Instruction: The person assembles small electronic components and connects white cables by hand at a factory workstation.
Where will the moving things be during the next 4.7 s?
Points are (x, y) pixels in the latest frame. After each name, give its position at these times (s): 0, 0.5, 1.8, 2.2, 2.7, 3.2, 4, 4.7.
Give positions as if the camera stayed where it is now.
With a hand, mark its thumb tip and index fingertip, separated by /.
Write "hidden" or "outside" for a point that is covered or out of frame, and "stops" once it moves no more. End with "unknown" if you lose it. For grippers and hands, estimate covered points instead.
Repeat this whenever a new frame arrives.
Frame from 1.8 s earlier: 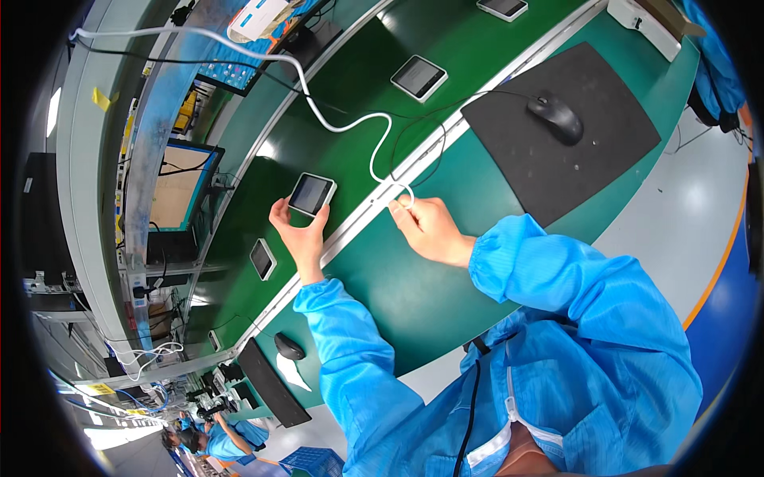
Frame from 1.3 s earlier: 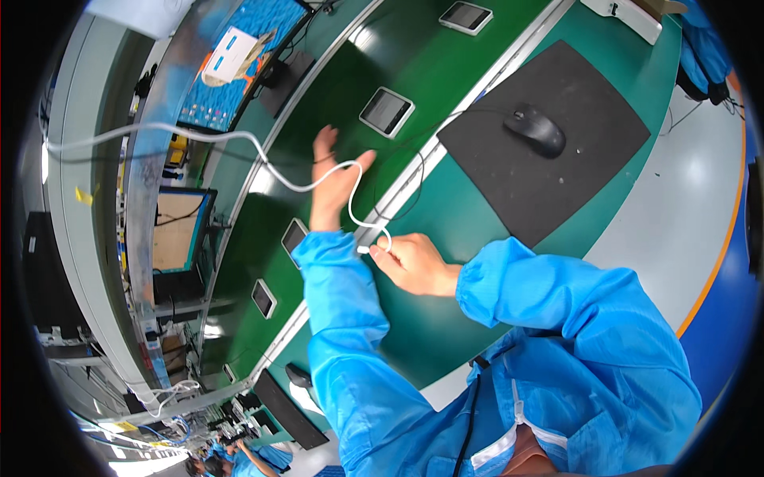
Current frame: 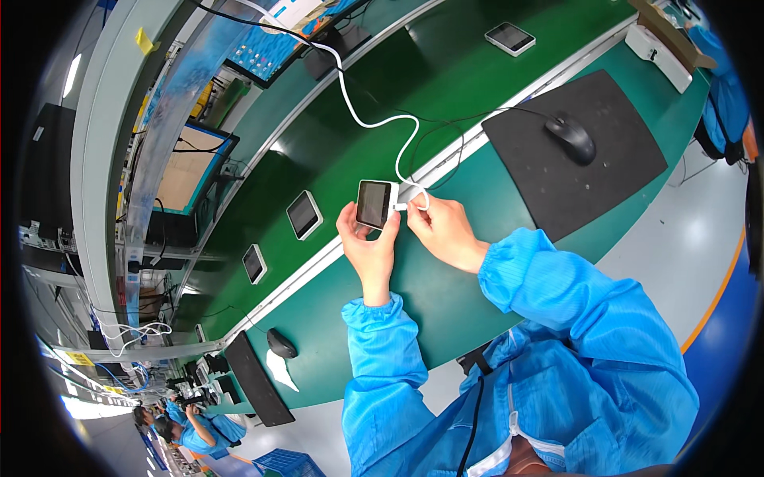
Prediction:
small white device with dark screen: (376, 204) (380, 204) (376, 200) (377, 201) (378, 200) (376, 201) (307, 216) (302, 217)
white cable: (368, 125) (357, 136) (368, 122) (367, 122) (368, 124) (367, 124) (360, 131) (349, 137)
left hand: (394, 215)/(353, 202) (400, 214)/(355, 201) (398, 206)/(360, 198) (401, 207)/(362, 199) (402, 209)/(363, 199) (400, 208)/(360, 199) (337, 209)/(298, 216) (406, 136)/(374, 102)
right hand: (409, 210)/(413, 212) (408, 209)/(413, 215) (567, 146)/(559, 123) (569, 146)/(558, 126) (568, 146)/(558, 126) (534, 169)/(538, 158) (414, 194)/(420, 216) (404, 204)/(412, 222)

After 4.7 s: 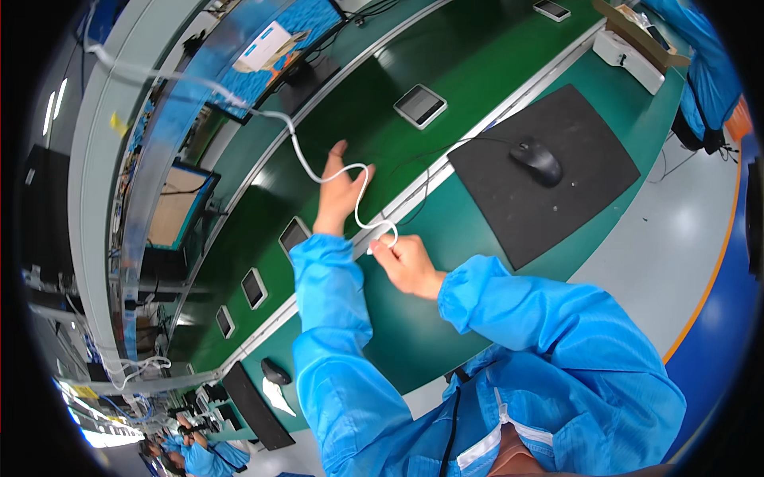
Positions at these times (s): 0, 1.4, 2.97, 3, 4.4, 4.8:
small white device with dark screen: (419, 105) (332, 261) (352, 251) (353, 251) (358, 239) (354, 236)
white cable: (319, 180) (340, 165) (350, 156) (350, 156) (354, 156) (338, 164)
left hand: (376, 170)/(344, 138) (368, 252)/(325, 247) (381, 250)/(340, 242) (380, 250)/(340, 242) (380, 248)/(338, 242) (374, 247)/(331, 243)
right hand: (375, 241)/(385, 256) (375, 244)/(391, 253) (539, 177)/(531, 149) (539, 177)/(530, 150) (459, 212)/(460, 180) (387, 242)/(399, 239)

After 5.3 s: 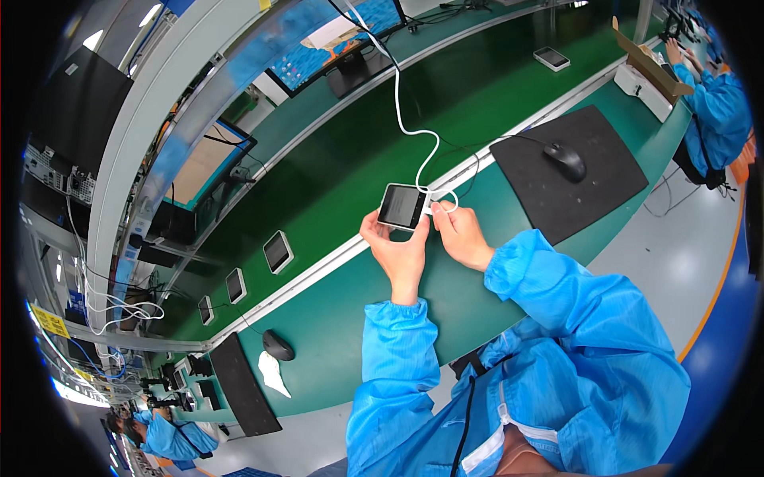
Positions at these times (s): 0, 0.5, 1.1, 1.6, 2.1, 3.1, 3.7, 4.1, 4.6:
small white device with dark screen: (402, 206) (402, 201) (353, 198) (329, 213) stops
white cable: (407, 132) (407, 133) (379, 148) (384, 143) (395, 137) (410, 127) (409, 128) (403, 132) (403, 133)
left hand: (424, 217)/(378, 209) (425, 211)/(380, 202) (361, 214)/(328, 187) (402, 218)/(401, 213) (418, 212)/(423, 208) (430, 209)/(435, 203) stops
right hand: (436, 206)/(438, 221) (437, 202)/(437, 217) (422, 211)/(430, 227) (417, 215)/(420, 223) (427, 207)/(422, 214) (434, 203)/(436, 215) stops

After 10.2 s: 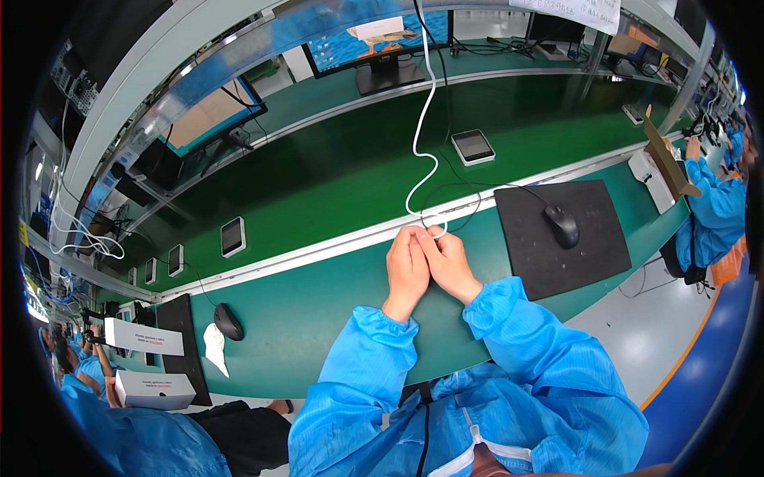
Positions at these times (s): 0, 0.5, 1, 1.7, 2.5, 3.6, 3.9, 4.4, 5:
white cable: (414, 153) (416, 152) (421, 150) (424, 146) (432, 143) (425, 149) stops

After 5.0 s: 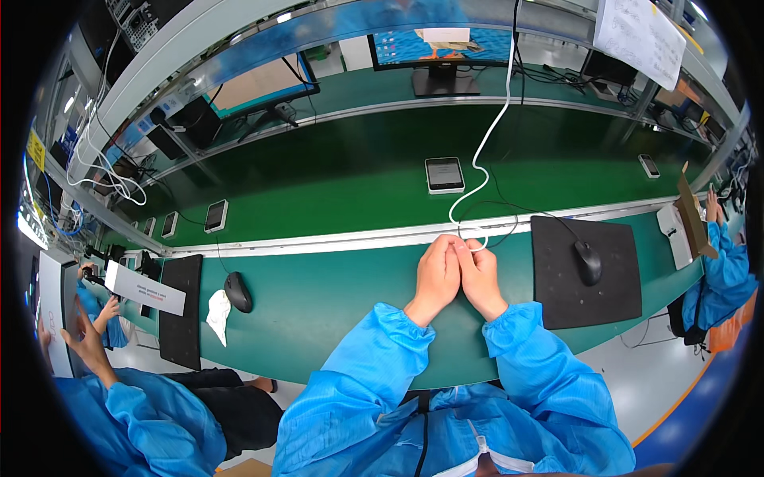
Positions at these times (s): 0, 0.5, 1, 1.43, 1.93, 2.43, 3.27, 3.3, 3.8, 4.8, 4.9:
small white device with dark screen: (444, 174) (444, 174) (444, 174) (439, 176) (464, 226) (468, 228) (467, 226) (467, 226) (471, 219) (388, 233) (397, 222)
white cable: (474, 164) (474, 165) (480, 166) (457, 169) (452, 162) (456, 164) (455, 165) (455, 165) (450, 161) (483, 159) (470, 163)
left hand: (452, 244)/(459, 244) (453, 245)/(460, 244) (440, 231)/(438, 225) (419, 205)/(405, 161) (432, 250)/(389, 213) (433, 248)/(390, 213) (431, 245)/(393, 214) (431, 246)/(394, 214) (437, 244)/(396, 214) (445, 239)/(406, 212) (434, 242)/(395, 215)

